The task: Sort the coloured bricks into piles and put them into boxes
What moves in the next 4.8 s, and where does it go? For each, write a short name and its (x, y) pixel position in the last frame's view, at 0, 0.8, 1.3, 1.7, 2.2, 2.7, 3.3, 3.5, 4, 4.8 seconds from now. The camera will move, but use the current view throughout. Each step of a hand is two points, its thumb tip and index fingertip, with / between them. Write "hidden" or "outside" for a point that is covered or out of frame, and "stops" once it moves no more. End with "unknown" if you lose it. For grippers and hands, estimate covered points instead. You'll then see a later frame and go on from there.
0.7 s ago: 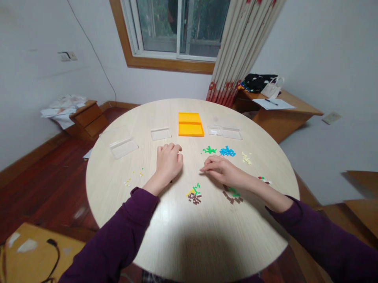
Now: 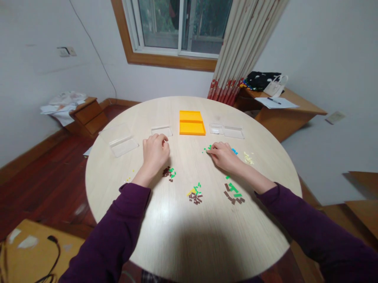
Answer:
narrow green brick: (207, 151) (200, 184) stops
flat green brick: hidden hidden hidden hidden hidden (212, 154) (216, 159) (217, 158) (224, 178) (224, 178)
right hand: (211, 153)/(206, 156) (203, 185)/(200, 187) (207, 183)/(200, 185) (207, 183)/(200, 184) (213, 159)/(207, 161) (213, 155)/(210, 158) (219, 159)/(219, 164) (221, 158)/(216, 159) (230, 161)/(221, 165) (216, 155)/(215, 157)

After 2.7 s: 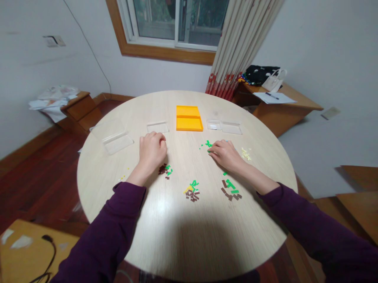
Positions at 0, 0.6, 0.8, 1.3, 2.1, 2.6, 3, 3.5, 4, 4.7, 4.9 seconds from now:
flat green brick: (209, 150) (213, 156) (214, 155) (221, 174) stops
small green square brick: hidden hidden hidden hidden (202, 145) (194, 155) (196, 151) (174, 166) (171, 166) stops
right hand: (210, 151)/(207, 154) (216, 155)/(216, 160) (218, 154)/(213, 155) (227, 157)/(219, 161) (214, 151)/(213, 154) (195, 154)/(195, 159) (200, 151)/(196, 154) (184, 167)/(178, 169) (209, 148)/(202, 149) (203, 145)/(191, 146) (219, 142)/(208, 143)

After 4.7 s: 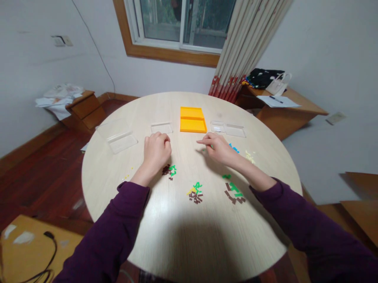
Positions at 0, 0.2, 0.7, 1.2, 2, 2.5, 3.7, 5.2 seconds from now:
small green square brick: hidden hidden (209, 147) (175, 167) (175, 167) hidden hidden hidden
green piece: hidden hidden hidden hidden (213, 146) (206, 150) (260, 174) hidden
right hand: (207, 147)/(195, 147) (223, 144)/(212, 145) (214, 147)/(206, 150) (188, 154)/(177, 156) (219, 147)/(211, 148) (211, 151)/(208, 156) (279, 171)/(260, 173) (222, 164)/(218, 168)

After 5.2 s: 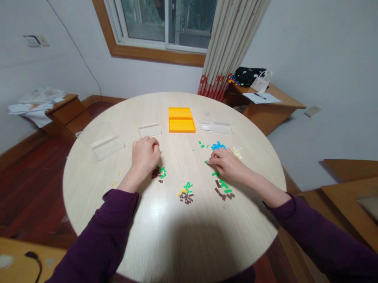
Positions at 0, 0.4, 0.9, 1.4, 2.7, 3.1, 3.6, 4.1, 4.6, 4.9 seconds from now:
green rectangular brick: (206, 162) (219, 173) stops
thin green brick: (208, 145) (208, 145) (207, 146) (191, 181) (191, 181) (191, 181) (191, 181) hidden hidden hidden
rounded green brick: (203, 146) (203, 146) (203, 146) (203, 146) (207, 152) (218, 160) (223, 165) (248, 186) stops
right hand: (212, 162)/(208, 167) (225, 169)/(217, 173) (214, 148)/(205, 150) (199, 178)/(191, 183) (211, 153)/(206, 155) (221, 159)/(217, 163) (227, 165)/(221, 167) (248, 171)/(242, 174) (250, 181)/(249, 185) (244, 184)/(243, 186)

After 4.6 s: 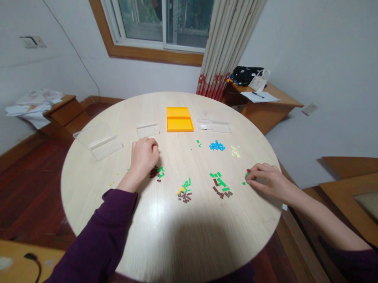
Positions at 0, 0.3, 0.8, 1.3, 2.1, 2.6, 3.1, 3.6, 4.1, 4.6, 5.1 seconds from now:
tiny green dot brick: (191, 149) (191, 149) (191, 149) (191, 149) (192, 149) (176, 153) (131, 170) (131, 171) hidden hidden hidden
slim green brick: hidden hidden hidden hidden hidden (199, 146) (199, 146) (199, 146) (199, 146) (199, 147) (190, 167)
left hand: (153, 146)/(158, 150) (153, 146)/(158, 149) (153, 147)/(158, 150) (153, 146)/(158, 150) (157, 148)/(161, 151) (148, 144)/(155, 145) (118, 146)/(123, 143) (127, 147)/(132, 145) (137, 146)/(144, 148) stops
right hand: (247, 179)/(247, 183) (242, 182)/(241, 184) (217, 151)/(210, 151) (209, 147)/(200, 149) (197, 149)/(193, 154) (181, 155)/(178, 157) (140, 167)/(139, 175) (135, 167)/(134, 173) (210, 145)/(202, 147) (205, 149)/(198, 152) (198, 165)/(189, 168)

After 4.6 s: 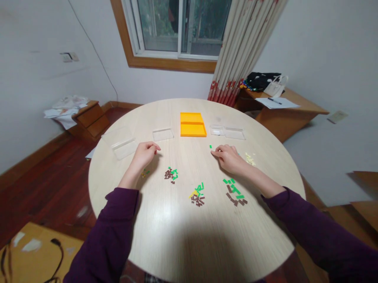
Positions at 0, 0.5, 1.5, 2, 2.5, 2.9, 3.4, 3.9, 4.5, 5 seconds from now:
slim green brick: (212, 153) (203, 172) (203, 181) stops
wide green brick: (211, 146) (211, 146) (230, 178) (232, 181) (232, 181) hidden hidden hidden hidden hidden
small blue brick: hidden hidden hidden hidden (221, 150) (198, 144) (193, 142) (185, 141) hidden hidden
right hand: (218, 155)/(210, 157) (211, 170)/(201, 173) (240, 177)/(227, 179) (239, 161)/(226, 159) (229, 152)/(218, 151) (202, 145)/(199, 149) (196, 142)/(192, 143) (196, 147)/(190, 147) (217, 163)/(211, 168) (241, 160)/(227, 161)

